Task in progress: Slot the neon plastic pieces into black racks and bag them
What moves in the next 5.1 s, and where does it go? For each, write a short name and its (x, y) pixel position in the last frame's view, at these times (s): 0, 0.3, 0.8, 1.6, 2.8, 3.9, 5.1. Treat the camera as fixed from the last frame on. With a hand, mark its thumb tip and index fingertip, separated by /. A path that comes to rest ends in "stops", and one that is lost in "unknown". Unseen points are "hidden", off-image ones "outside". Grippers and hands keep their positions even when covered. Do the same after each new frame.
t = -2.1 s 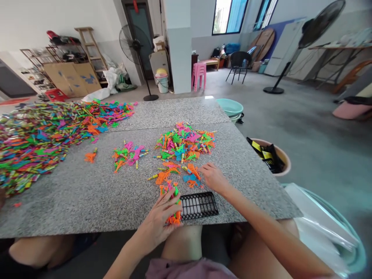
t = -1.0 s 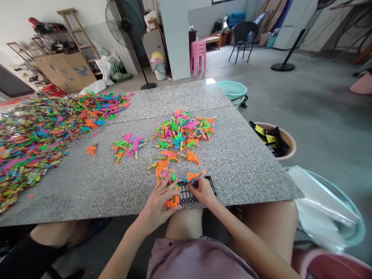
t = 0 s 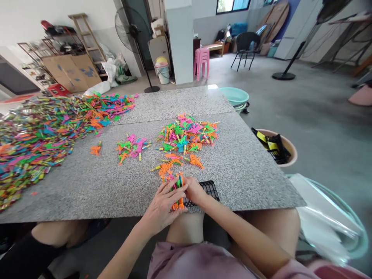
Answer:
orange plastic piece: (195, 161) (197, 160) (201, 159) (194, 191) hidden hidden hidden
green and orange plastic piece: hidden hidden hidden hidden (175, 159) (209, 171) hidden
pink and orange plastic piece: hidden hidden hidden hidden hidden (196, 168) (207, 166)
right hand: (181, 187)/(178, 186) (187, 169)/(183, 163) (204, 155)/(205, 151) (188, 207)/(187, 204) (187, 164)/(181, 162) (207, 178)/(205, 178) (190, 170)/(192, 166)

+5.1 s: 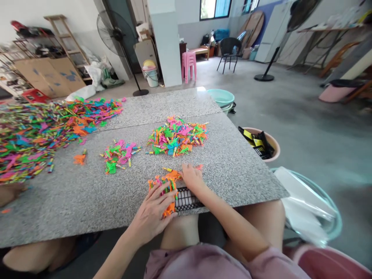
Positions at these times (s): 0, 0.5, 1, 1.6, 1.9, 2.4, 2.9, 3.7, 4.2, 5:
black plastic rack: (181, 200) (181, 194) (180, 194) (179, 190) (178, 191) (178, 190) (178, 190) (177, 193) stops
pink and orange plastic piece: (199, 167) (221, 158) (215, 161) (177, 192) (185, 194) (182, 197) hidden hidden hidden hidden
orange plastic piece: (173, 176) (173, 176) (173, 176) (173, 176) (173, 176) (173, 176) (173, 176) (203, 179) (174, 179) hidden
right hand: (182, 172)/(184, 168) (205, 162)/(206, 162) (214, 173)/(216, 168) (181, 205)/(179, 201) (181, 203)/(181, 200) (180, 204)/(180, 202) (181, 203)/(178, 200) (219, 182)/(214, 181) (175, 185)/(172, 183) (186, 156)/(179, 150)

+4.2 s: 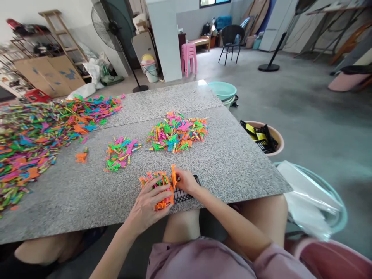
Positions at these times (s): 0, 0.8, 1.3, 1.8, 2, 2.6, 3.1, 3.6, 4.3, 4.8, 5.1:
green and orange plastic piece: hidden hidden (197, 164) (201, 186) (195, 198) (179, 194) hidden hidden hidden hidden hidden
green and blue plastic piece: hidden hidden hidden hidden hidden hidden (172, 146) (194, 168) (173, 176) hidden hidden
left hand: (168, 201)/(173, 194) (172, 203)/(176, 199) (172, 202)/(177, 199) (173, 202)/(176, 199) (173, 202)/(176, 200) (176, 202)/(181, 188) (176, 199)/(176, 191) (175, 201)/(178, 192) (175, 199)/(180, 190) (174, 199)/(178, 195) (174, 199)/(179, 195)
right hand: (174, 183)/(172, 180) (185, 153)/(178, 147) (209, 164)/(201, 159) (190, 193)/(193, 189) (182, 203)/(184, 200) (177, 201)/(177, 196) (176, 155)/(179, 148) (193, 173)/(193, 173) (173, 182)/(171, 183) (171, 152)/(163, 145) (186, 159)/(177, 159)

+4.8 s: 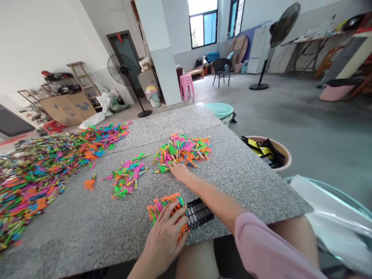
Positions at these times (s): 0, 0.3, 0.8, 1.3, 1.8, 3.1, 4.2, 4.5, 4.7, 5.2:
blue and green plastic piece: hidden (190, 172) (201, 173) (199, 216) (206, 205) hidden hidden hidden hidden hidden
blue and orange plastic piece: hidden hidden hidden hidden hidden (192, 164) (188, 201) (184, 199) (193, 192) (184, 199)
right hand: (178, 173)/(170, 166) (194, 179)/(184, 181) (198, 187)/(200, 186) (196, 223)/(193, 217) (195, 223)/(199, 221) (196, 170)/(195, 169) (184, 206)/(183, 203) (186, 205)/(182, 204) (185, 202)/(185, 198) (183, 205)/(181, 205)

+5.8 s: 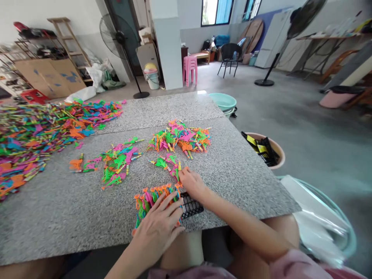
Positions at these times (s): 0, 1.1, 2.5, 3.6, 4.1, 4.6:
orange and blue plastic piece: (177, 172) (187, 208) hidden hidden hidden hidden
pink and green plastic piece: hidden (174, 175) (213, 176) (179, 193) hidden hidden
pink and green plastic piece: (171, 159) (171, 159) (171, 159) (171, 159) (172, 172) (194, 208)
left hand: (182, 226)/(184, 217) (184, 221)/(187, 200) (181, 224)/(184, 210) stops
right hand: (181, 180)/(178, 179) (185, 217)/(182, 214) (218, 185)/(221, 182) (179, 199)/(176, 200) (177, 168)/(176, 170) (188, 219)/(188, 220)

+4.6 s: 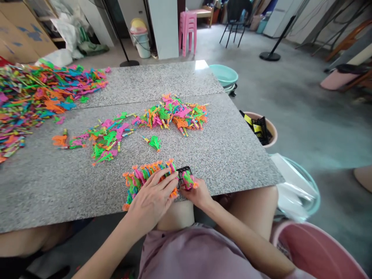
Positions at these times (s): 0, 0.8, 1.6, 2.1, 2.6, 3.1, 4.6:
green plastic piece: (154, 143) (154, 143) (187, 152) (179, 164) (179, 169) (172, 166) hidden
left hand: (172, 191)/(180, 182) (182, 189)/(182, 180) (180, 190)/(181, 181) (179, 190)/(180, 179) (179, 189)/(181, 179) (178, 188)/(181, 181) (179, 185)/(181, 172)
right hand: (182, 189)/(182, 190) (181, 161)/(176, 161) (189, 158)/(189, 148) (175, 171)/(173, 167) (176, 171)/(173, 168) (175, 171)/(171, 168) (176, 184)/(175, 178)

